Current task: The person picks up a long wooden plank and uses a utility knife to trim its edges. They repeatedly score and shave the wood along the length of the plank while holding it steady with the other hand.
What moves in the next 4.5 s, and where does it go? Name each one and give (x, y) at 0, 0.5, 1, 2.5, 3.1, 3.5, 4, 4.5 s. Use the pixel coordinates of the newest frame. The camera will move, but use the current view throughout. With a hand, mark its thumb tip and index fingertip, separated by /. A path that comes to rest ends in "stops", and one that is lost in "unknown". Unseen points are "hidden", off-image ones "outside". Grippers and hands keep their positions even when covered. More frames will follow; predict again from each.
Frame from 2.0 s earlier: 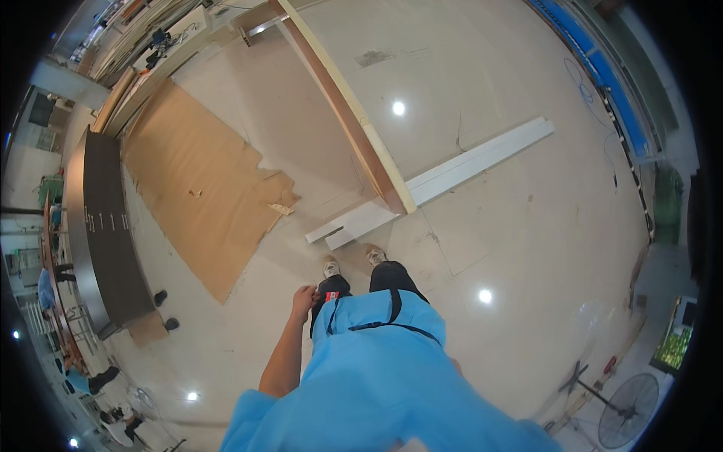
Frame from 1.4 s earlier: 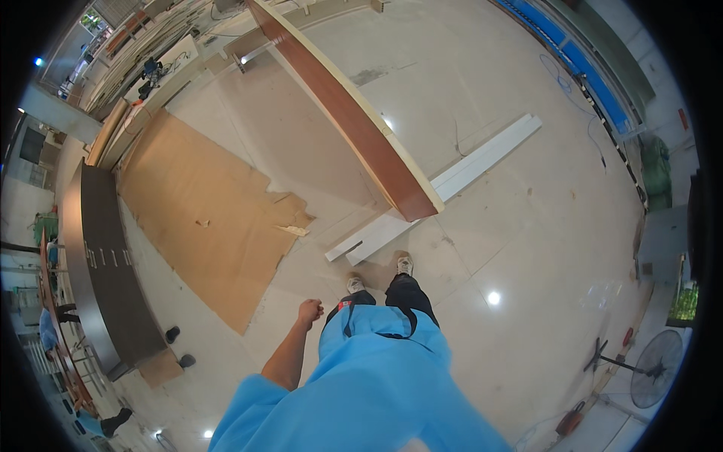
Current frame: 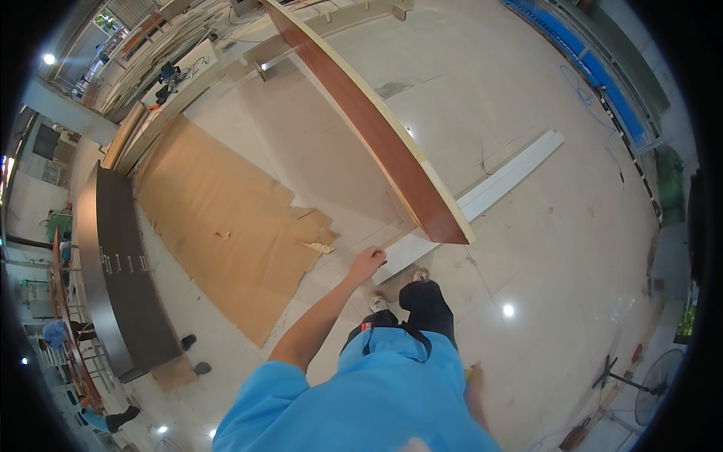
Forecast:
yellow and black utility knife: (469, 372) (472, 348) (431, 320) (394, 284) (437, 264) (437, 255) (422, 231) (425, 234)
left hand: (383, 255)/(381, 256) (394, 165)/(392, 160) (387, 154)/(386, 151) (329, 207)/(331, 203) (445, 185)/(446, 179) (439, 183)/(434, 182) stops
right hand: (473, 363)/(469, 365) (487, 324)/(483, 326) (435, 295)/(430, 297) (390, 284)/(391, 280) (438, 266)/(424, 265) (432, 248)/(431, 251) (415, 231)/(421, 238) (418, 233)/(423, 240)

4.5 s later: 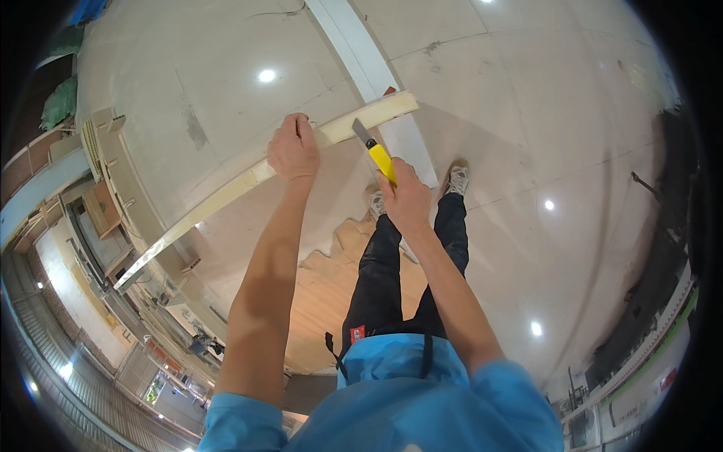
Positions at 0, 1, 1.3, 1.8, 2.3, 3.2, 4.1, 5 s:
yellow and black utility knife: (382, 160) (391, 157) (396, 150) (392, 149) (398, 148) (388, 153) (419, 140) (386, 153)
right hand: (379, 175)/(391, 165) (392, 173)/(403, 157) (392, 162)/(404, 146) (394, 160)/(406, 144) (400, 161)/(410, 146) (387, 167)/(396, 152) (416, 151)/(425, 138) (387, 169)/(395, 154)

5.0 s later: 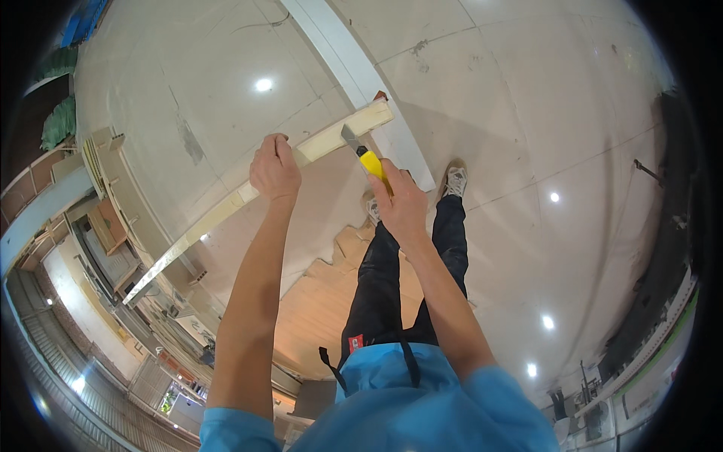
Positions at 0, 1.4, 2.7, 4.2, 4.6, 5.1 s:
yellow and black utility knife: (371, 163) (383, 157) (492, 147) (382, 153) (374, 146) (419, 137)
right hand: (372, 179)/(380, 163) (389, 167)/(398, 153) (475, 152)/(479, 149) (390, 167)/(393, 141) (385, 164)/(381, 137) (427, 154)/(435, 131)

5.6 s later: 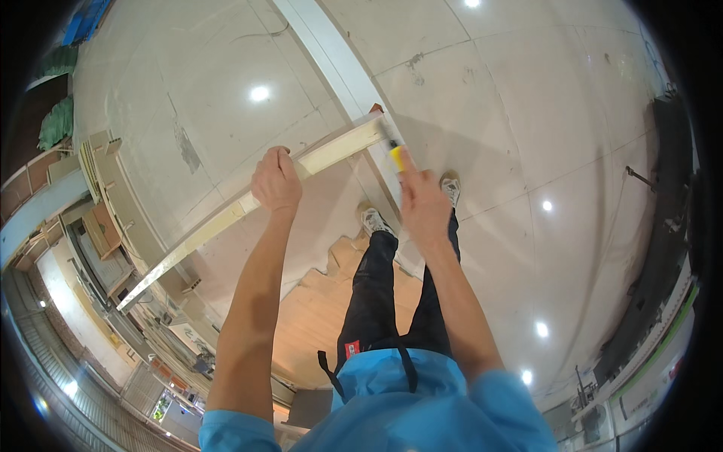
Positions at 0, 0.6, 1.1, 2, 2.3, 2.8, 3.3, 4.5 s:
yellow and black utility knife: (399, 159) (424, 207) (401, 173) (383, 162) (385, 162) stops
left hand: (280, 153)/(286, 153) (281, 147)/(278, 145) (310, 109)/(314, 127) (252, 154)/(265, 168) stops
right hand: (417, 176)/(418, 149) (429, 195)/(419, 201) (403, 149)/(392, 167) (376, 139)/(380, 166) (377, 141)/(382, 166) (377, 144)/(384, 170) stops

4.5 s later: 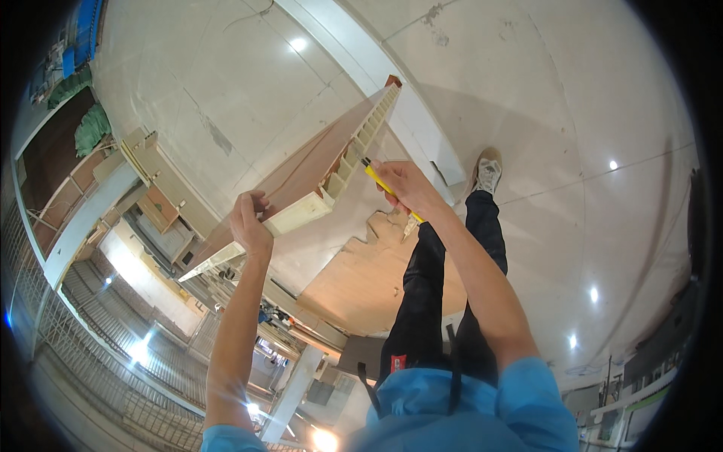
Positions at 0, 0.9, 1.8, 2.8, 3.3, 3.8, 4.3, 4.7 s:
yellow and black utility knife: (383, 184) (367, 206) (376, 189) (382, 165) (409, 83) (388, 68) (431, 81) (431, 78)
left hand: (243, 194)/(262, 196) (249, 187)/(267, 189) (252, 192)/(272, 195) (295, 222)/(301, 205) (308, 228)/(299, 197) (288, 223)/(283, 192) (287, 219)/(280, 187) (285, 218)/(277, 186)
right hand: (370, 163)/(383, 192) (367, 213)/(367, 202) (352, 194)/(357, 198) (369, 178)/(373, 171) (388, 72)/(400, 91) (370, 63)/(382, 76) (415, 76)/(426, 88) (413, 74)/(424, 84)

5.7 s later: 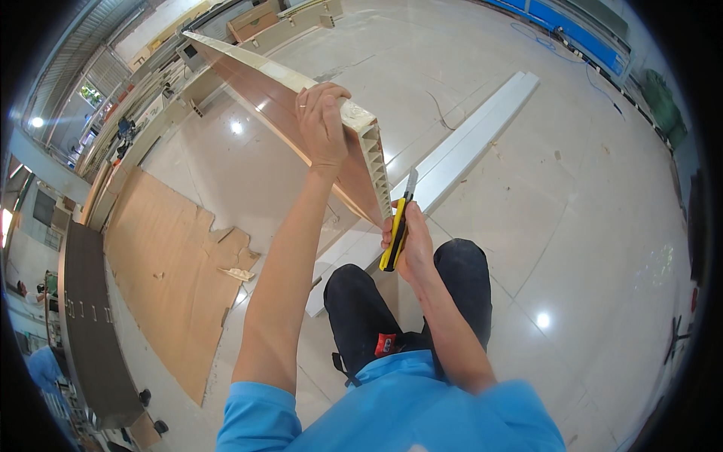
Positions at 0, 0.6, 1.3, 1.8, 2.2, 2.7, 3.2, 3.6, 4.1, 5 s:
yellow and black utility knife: (396, 229) (386, 232) (519, 405) (519, 404) (543, 374) (472, 211) (414, 225) (416, 226) (421, 229) (468, 230)
left hand: (328, 97)/(346, 98) (325, 98)/(344, 97) (321, 96)/(342, 94) (319, 95)/(340, 93) (320, 97)/(339, 96) (333, 104)/(331, 91) (328, 106)/(322, 92) (309, 98)/(324, 87) (321, 98)/(336, 97) (331, 101)/(346, 98)
right hand: (414, 200)/(394, 206) (400, 202)/(381, 216) (603, 417)/(585, 417) (598, 417)/(582, 425) (621, 377)/(591, 372) (492, 188)/(473, 205) (410, 206)/(406, 219) (412, 208)/(411, 218) (419, 211)/(415, 219) (465, 217)/(463, 217)

